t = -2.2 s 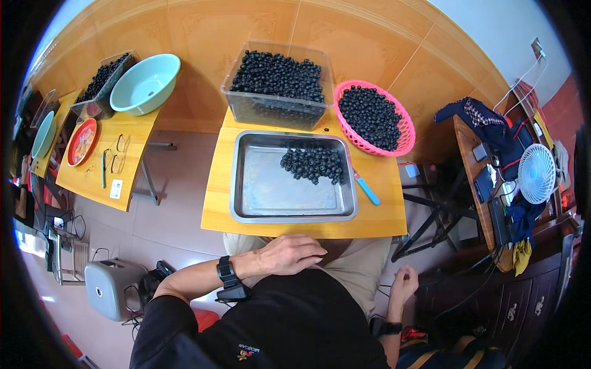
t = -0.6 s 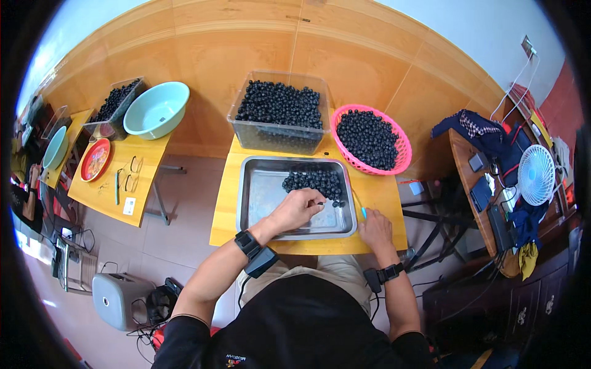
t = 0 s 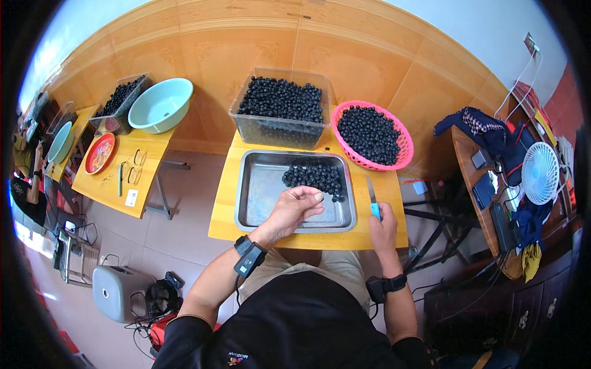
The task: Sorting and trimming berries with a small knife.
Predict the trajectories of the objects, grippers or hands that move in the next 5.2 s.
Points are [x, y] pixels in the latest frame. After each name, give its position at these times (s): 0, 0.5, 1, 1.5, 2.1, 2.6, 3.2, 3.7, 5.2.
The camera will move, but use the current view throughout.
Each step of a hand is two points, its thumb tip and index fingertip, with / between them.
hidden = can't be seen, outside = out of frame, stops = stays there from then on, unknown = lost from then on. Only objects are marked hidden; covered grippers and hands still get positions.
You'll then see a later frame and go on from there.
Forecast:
small knife with blue handle: [374, 202] [350, 214] [344, 226] [350, 224] [341, 232] [365, 186] [369, 194] [367, 215] [336, 231]
dark berry: [322, 196] [327, 202] [327, 213] [327, 220] [332, 232] hidden hidden hidden hidden
left hand: [318, 196]/[320, 193] [321, 203]/[325, 198] [321, 211]/[325, 210] [320, 221]/[324, 219] [324, 233]/[328, 230] [315, 237]/[314, 236] [294, 198]/[290, 190] [299, 196]/[293, 192] [314, 223]/[319, 216]
right hand: [374, 215]/[375, 207] [350, 219]/[349, 209] [343, 233]/[345, 219] [345, 232]/[349, 219] [332, 241]/[331, 226] [354, 190]/[358, 183] [362, 193]/[367, 185] [358, 217]/[363, 207] [335, 236]/[336, 223]

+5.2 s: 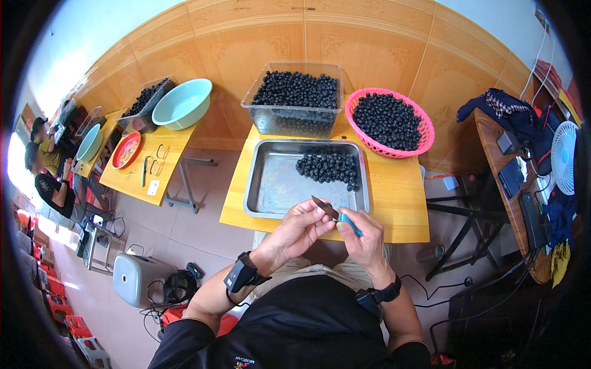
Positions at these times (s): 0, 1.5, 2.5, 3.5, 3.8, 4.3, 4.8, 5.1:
small knife with blue handle: [338, 216] [374, 180] [345, 201] [324, 211] [324, 213] [322, 214] [318, 212] [346, 179]
dark berry: hidden hidden [314, 181] [315, 202] [314, 203] [311, 206] hidden hidden
left hand: [319, 209]/[325, 202] [301, 167]/[299, 159] [307, 178]/[314, 178] [308, 202]/[313, 201] [306, 203]/[310, 202] [302, 207]/[306, 207] [309, 213]/[315, 211] [309, 201]/[310, 201]
right hand: [340, 222]/[343, 210] [369, 183]/[376, 173] [342, 208]/[346, 197] [325, 218]/[331, 205] [324, 220]/[330, 206] [324, 220]/[329, 205] [313, 223]/[316, 205] [342, 182]/[347, 173]

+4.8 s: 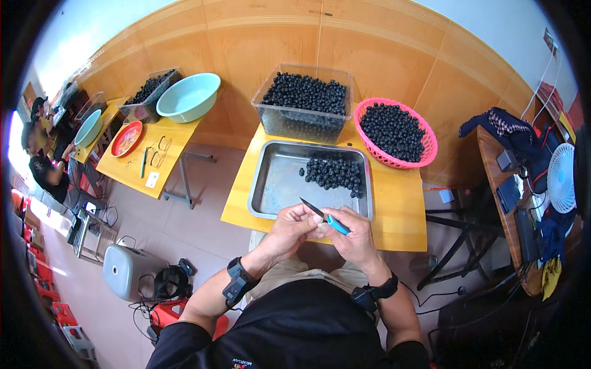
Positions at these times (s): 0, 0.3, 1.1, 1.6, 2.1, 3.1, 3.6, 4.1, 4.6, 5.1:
small knife with blue handle: [326, 217] [353, 186] [375, 200] [342, 207] [330, 215] [324, 218] [396, 141] [374, 197] [362, 200] [347, 205]
dark berry: hidden hidden hidden [312, 186] [317, 201] hidden hidden hidden hidden hidden
left hand: [316, 217]/[322, 216] [315, 205]/[316, 205] [302, 177]/[301, 170] [307, 188]/[309, 184] [308, 202]/[314, 198] [315, 218]/[321, 214] [313, 188]/[307, 183] [309, 180]/[305, 173] [311, 192]/[311, 186] [314, 194]/[318, 190]
right hand: [320, 227]/[324, 210] [349, 189]/[354, 180] [370, 203]/[376, 194] [339, 215]/[345, 205] [331, 223]/[335, 208] [320, 227]/[323, 211] [390, 147]/[398, 140] [369, 198]/[376, 189] [359, 208]/[363, 200] [345, 214]/[348, 205]

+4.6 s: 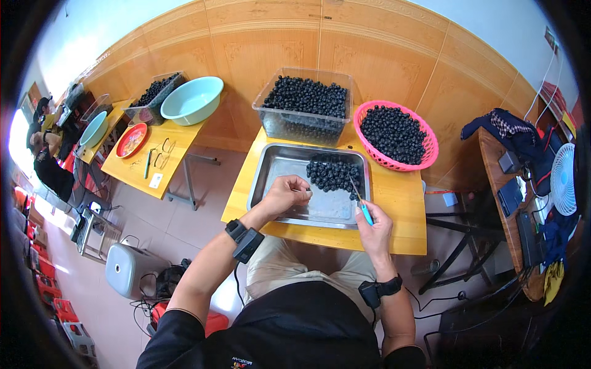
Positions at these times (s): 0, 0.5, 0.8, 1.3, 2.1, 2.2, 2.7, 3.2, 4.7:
small knife with blue handle: [361, 203] [345, 208] [338, 211] [332, 216] [332, 217] [351, 204] [322, 217] [386, 140] [378, 217]
dark berry: hidden [319, 196] [319, 200] [320, 204] [317, 212] [320, 215] hidden hidden hidden
left hand: [311, 194]/[310, 188] [312, 196]/[316, 192] [312, 200]/[317, 197] [313, 205]/[318, 202] [310, 211]/[315, 208] [311, 214]/[317, 210] [314, 217]/[319, 214] [315, 210]/[315, 209] [351, 203]/[353, 199]
right hand: [358, 211]/[362, 203] [343, 216]/[346, 207] [336, 219]/[340, 209] [333, 223]/[336, 211] [335, 221]/[340, 211] [347, 214]/[350, 206] [318, 225]/[322, 209] [385, 151]/[393, 146] [370, 221]/[374, 214]

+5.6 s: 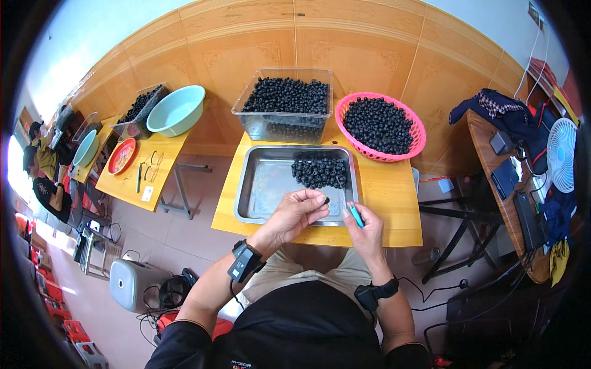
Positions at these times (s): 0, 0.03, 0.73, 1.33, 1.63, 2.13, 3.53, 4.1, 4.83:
small knife with blue handle: [351, 207] [349, 207] [329, 214] [332, 199] [316, 211] [323, 210] [374, 198] stops
dark berry: [326, 200] [325, 200] [317, 205] [308, 207] [311, 212] [315, 221] hidden hidden hidden
left hand: [320, 197]/[323, 197] [319, 198]/[322, 197] [310, 204]/[316, 201] [300, 206]/[305, 206] [306, 212]/[310, 211] [307, 219]/[306, 218] [317, 202]/[318, 196] [344, 180]/[338, 174] [331, 167]/[328, 160]
right hand: [347, 212]/[350, 205] [346, 212]/[349, 205] [330, 220]/[334, 209] [330, 210]/[334, 199] [311, 220]/[313, 205] [314, 223]/[311, 224] [369, 200]/[371, 207] [369, 204]/[371, 209] [370, 205]/[371, 210]

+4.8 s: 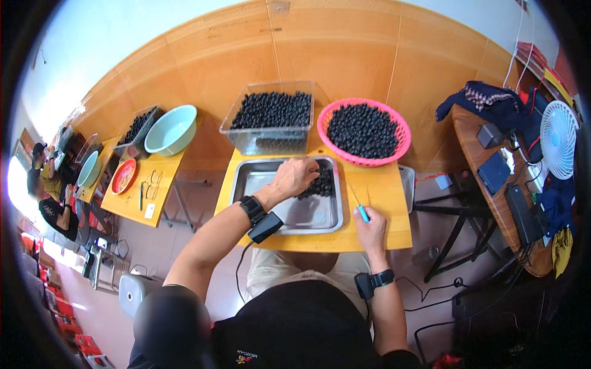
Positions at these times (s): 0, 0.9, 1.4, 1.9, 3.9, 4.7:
small knife with blue handle: [359, 206] [361, 208] [361, 207] [351, 210] [312, 218] [300, 231]
dark berry: hidden hidden [309, 199] hidden [296, 223] [299, 234]
left hand: [316, 176]/[314, 170] [302, 201]/[305, 195] [305, 205]/[308, 198] [302, 210]/[306, 205] [290, 225]/[294, 220] [293, 232]/[298, 229]
right hand: [357, 210]/[359, 215] [358, 211]/[360, 215] [357, 212]/[360, 214] [344, 212]/[346, 216] [311, 227]/[318, 218] [297, 240]/[297, 226]

